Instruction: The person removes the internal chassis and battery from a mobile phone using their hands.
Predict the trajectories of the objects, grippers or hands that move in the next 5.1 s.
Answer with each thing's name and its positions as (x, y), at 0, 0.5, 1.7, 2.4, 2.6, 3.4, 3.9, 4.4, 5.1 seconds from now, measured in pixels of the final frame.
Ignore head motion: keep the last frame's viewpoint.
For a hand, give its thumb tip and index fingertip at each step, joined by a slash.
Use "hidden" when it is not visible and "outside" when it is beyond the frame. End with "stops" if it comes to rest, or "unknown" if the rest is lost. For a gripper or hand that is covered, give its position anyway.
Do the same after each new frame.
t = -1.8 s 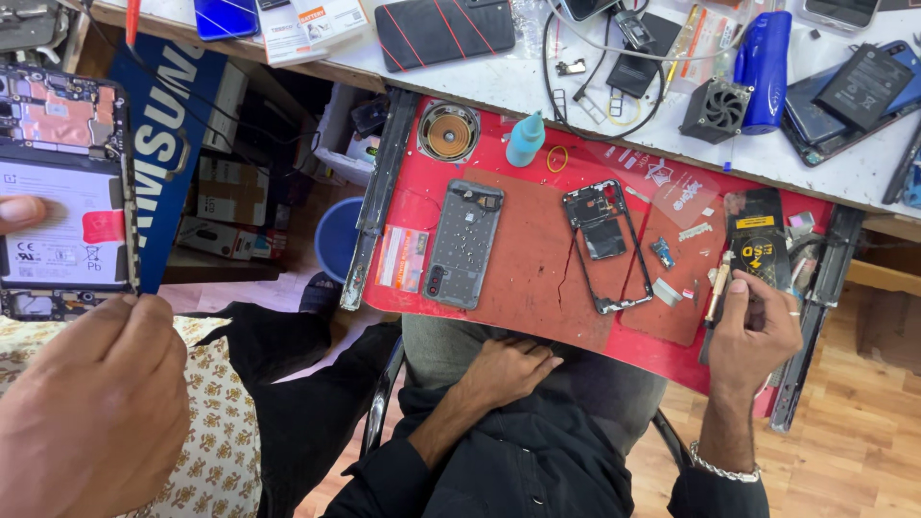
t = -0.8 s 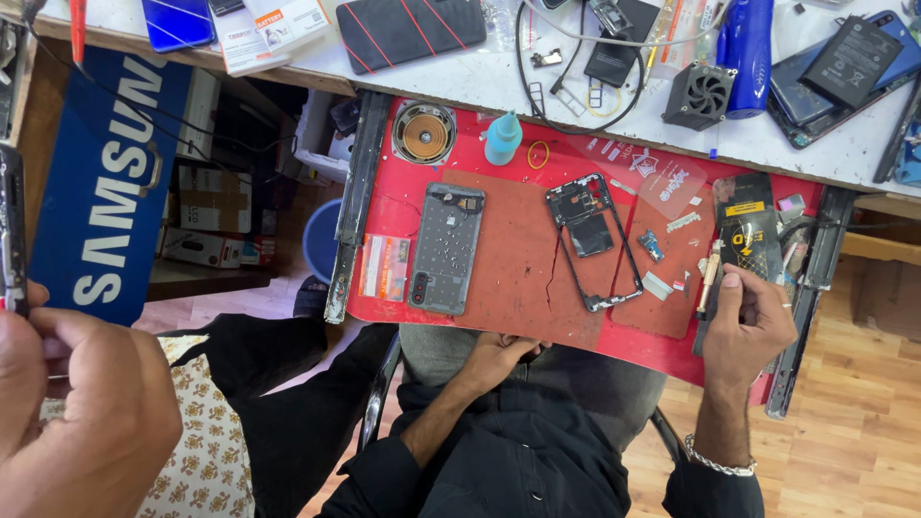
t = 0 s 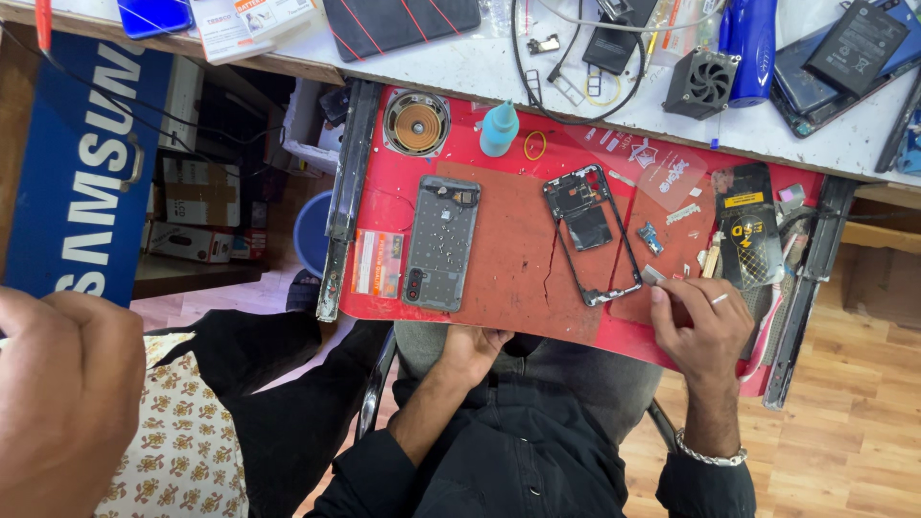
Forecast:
opened phone chassis with battery: (11, 250) (32, 264) hidden hidden hidden (33, 242) (22, 237) hidden hidden
left hand: (476, 300)/(491, 299) (469, 308)/(479, 314) (472, 300)/(490, 307) (475, 297)/(498, 302) (476, 295)/(498, 299) (475, 292)/(499, 299) (480, 295)/(500, 302) (481, 293)/(502, 298) (496, 299)/(514, 305)
right hand: (662, 288)/(673, 282) (664, 284)/(670, 270) (663, 285)/(672, 281) (622, 287)/(624, 282) (520, 284)/(522, 265) (495, 278)/(491, 267) (502, 280)/(490, 268) (495, 271)/(492, 264) (512, 335)/(508, 325)

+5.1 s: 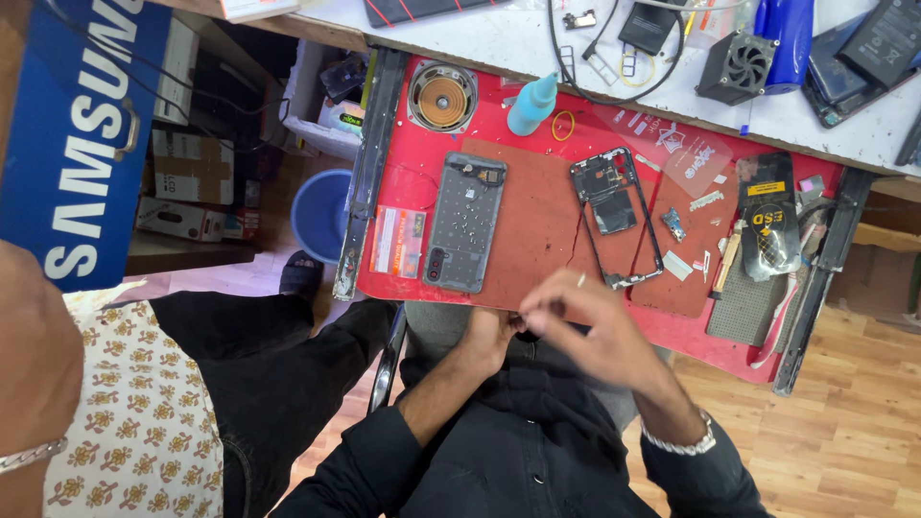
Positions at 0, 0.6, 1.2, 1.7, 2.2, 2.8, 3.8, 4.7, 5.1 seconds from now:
left hand: (505, 285)/(523, 291) (551, 312)/(550, 309) (540, 312)/(534, 303) (540, 311)/(539, 284) (537, 310)/(539, 285) (536, 312)/(538, 285) (547, 308)/(544, 297) (542, 303)/(540, 288) (536, 311)/(538, 299)
right hand: (535, 316)/(531, 306) (519, 376)/(519, 356) (516, 374)/(512, 356) (515, 373)/(513, 357) (516, 372)/(514, 354) (521, 366)/(516, 347) (533, 350)/(533, 319) stops

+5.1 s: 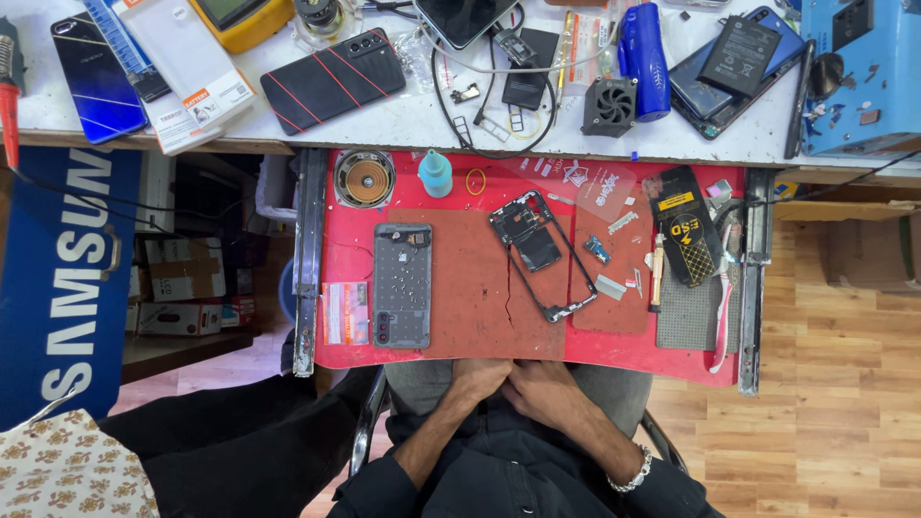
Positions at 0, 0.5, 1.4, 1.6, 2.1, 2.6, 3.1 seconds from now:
left hand: (508, 351)/(509, 338) (504, 342)/(504, 327) (470, 315)/(496, 318) (473, 318)/(499, 324) (465, 318)/(487, 315) (446, 320)/(475, 313) (432, 325)/(462, 314)
right hand: (506, 390)/(503, 358) (509, 382)/(503, 354) (565, 318)/(538, 323) (569, 321)/(542, 326) (559, 319)/(546, 333) (556, 312)/(528, 315) (546, 310)/(517, 316)

